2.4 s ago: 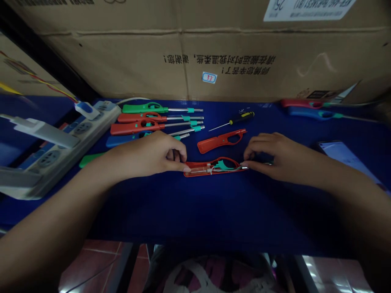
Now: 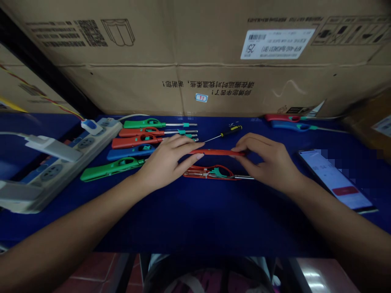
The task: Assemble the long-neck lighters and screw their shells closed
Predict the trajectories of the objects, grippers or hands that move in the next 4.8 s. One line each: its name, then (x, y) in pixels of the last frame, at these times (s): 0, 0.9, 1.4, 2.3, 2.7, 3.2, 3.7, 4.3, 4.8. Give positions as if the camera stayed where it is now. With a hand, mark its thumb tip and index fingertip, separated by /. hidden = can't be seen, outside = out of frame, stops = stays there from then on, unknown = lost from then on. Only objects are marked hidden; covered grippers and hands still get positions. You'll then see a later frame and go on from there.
red long-neck lighter: (211, 173) (213, 174) (213, 173) (213, 174) (213, 173) (214, 172) (214, 171) (214, 165) (214, 166)
red lighter shell half: (214, 152) (210, 170) (210, 171) (210, 172) (210, 172) hidden hidden hidden hidden
left hand: (201, 157)/(206, 145) (201, 177)/(209, 168) (202, 178)/(208, 169) (201, 180)/(207, 171) (202, 180)/(209, 170) (205, 174)/(208, 166) (207, 176)/(208, 171) (205, 170)/(209, 167) (210, 173)/(217, 159)
right hand: (238, 154)/(235, 155) (225, 178)/(217, 169) (226, 179)/(217, 170) (221, 177)/(213, 167) (221, 178)/(213, 168) (224, 179)/(219, 173) (222, 175)/(218, 174) (233, 166)/(232, 167) (227, 169)/(215, 157)

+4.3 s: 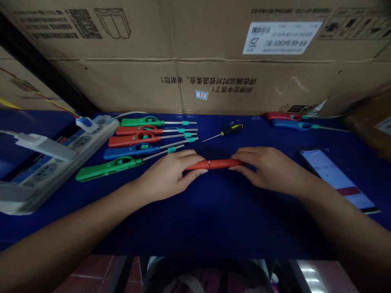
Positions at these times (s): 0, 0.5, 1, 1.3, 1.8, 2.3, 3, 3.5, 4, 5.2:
left hand: (205, 170)/(209, 166) (210, 173)/(217, 159) (211, 175)/(220, 166) (206, 165)/(209, 151) (206, 162)/(207, 156) (215, 175)/(216, 163) (204, 169)/(210, 162) (202, 161)/(204, 160) (206, 167)/(211, 155) (201, 158)/(203, 161)
right hand: (233, 166)/(232, 166) (228, 169)/(216, 157) (222, 177)/(212, 166) (236, 162)/(231, 160) (234, 160)/(223, 149) (226, 171)/(217, 164) (233, 162)/(230, 160) (234, 162)/(235, 165) (229, 163)/(221, 154) (235, 145)/(230, 126)

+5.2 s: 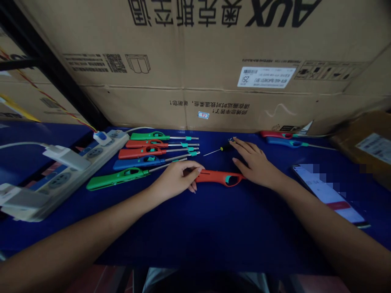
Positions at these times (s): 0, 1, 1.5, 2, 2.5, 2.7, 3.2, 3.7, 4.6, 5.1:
red long-neck lighter: (219, 177) (224, 185) (230, 192) stops
black and yellow screwdriver: (225, 148) (258, 143) (268, 139) (261, 144) (251, 154) (245, 160) (245, 160) (233, 170) (231, 170) (233, 163)
left hand: (203, 171)/(205, 173) (205, 190)/(207, 178) (214, 200)/(216, 184) (212, 196)/(217, 184) (207, 170)/(205, 157) (210, 171)/(209, 168) (203, 162)/(206, 160) (194, 160)/(198, 156) (193, 160)/(196, 156) (189, 152)/(200, 151)
right hand: (234, 159)/(228, 142) (256, 145)/(257, 146) (267, 135)/(265, 136) (257, 143)/(258, 143) (254, 146)/(252, 151) (249, 152)/(246, 157) (253, 151)/(250, 156) (236, 172)/(235, 168) (233, 172)/(233, 167) (236, 162)/(235, 159)

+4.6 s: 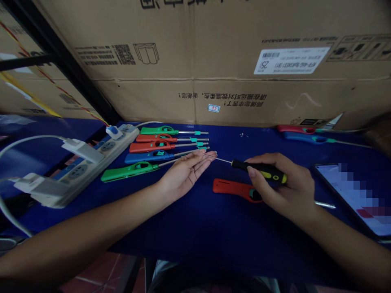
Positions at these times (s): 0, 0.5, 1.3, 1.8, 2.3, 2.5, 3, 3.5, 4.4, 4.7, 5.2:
red long-neck lighter: (242, 190) (242, 190) (247, 197) stops
black and yellow screwdriver: (250, 168) (252, 160) (275, 169) (269, 172) (270, 170) (268, 172) (268, 171) (267, 172) stops
left hand: (203, 155)/(206, 151) (198, 147)/(210, 146) (236, 211)/(232, 192) stops
right hand: (248, 170)/(248, 164) (252, 159)/(250, 156) (285, 157)/(270, 164) (276, 161)/(264, 169) (278, 157)/(267, 167) (274, 159)/(265, 168) (276, 158)/(264, 170) (275, 162)/(264, 171) (269, 173)/(260, 134) (262, 177)/(268, 142) (271, 176)/(261, 139)

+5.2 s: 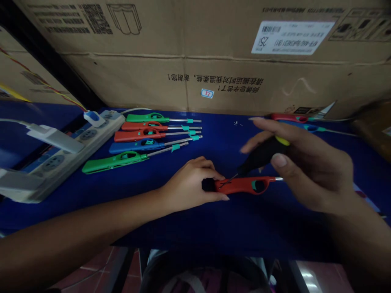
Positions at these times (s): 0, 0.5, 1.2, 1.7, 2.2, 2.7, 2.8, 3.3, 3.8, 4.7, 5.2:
black and yellow screwdriver: (258, 158) (261, 160) (265, 170) (249, 170) (228, 164) (239, 159) (235, 153) (240, 156) (234, 155) (245, 160) (236, 162)
left hand: (229, 201)/(227, 181) (230, 201)/(227, 181) (230, 201)/(227, 182) (230, 202)/(227, 182) (227, 194)/(223, 182) stops
right hand: (265, 163)/(257, 121) (253, 169)/(255, 124) (257, 178)/(267, 136) (263, 176)/(254, 141) (232, 172)/(210, 146) (237, 158)/(230, 135) (240, 155)/(222, 126) (233, 163)/(227, 141) (237, 160)/(216, 129) (240, 167)/(232, 146) (240, 168)/(216, 132)

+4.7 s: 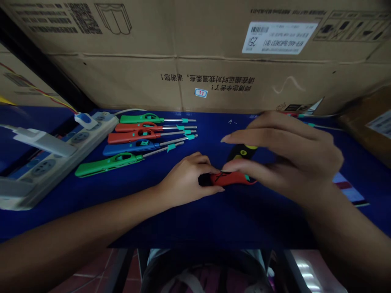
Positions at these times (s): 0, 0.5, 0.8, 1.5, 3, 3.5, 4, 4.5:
red long-neck lighter: (233, 178) (232, 178) (232, 178) (233, 177) (217, 160) (216, 161) (215, 161) (211, 153)
black and yellow screwdriver: (236, 156) (228, 158) (226, 155) hidden (237, 149) stops
left hand: (224, 190)/(221, 174) (224, 189)/(219, 177) (225, 190)/(220, 177) (211, 186)/(212, 176) (208, 159)/(203, 170) (211, 162)/(201, 174) (212, 161)/(201, 176) (207, 162)/(214, 147)
right hand: (232, 163)/(224, 143) (232, 164)/(207, 130) (231, 162)/(207, 131) (305, 116)/(337, 56) (244, 159)/(243, 162) (239, 164)/(235, 164) (236, 163)/(233, 162) (234, 156)/(223, 144)

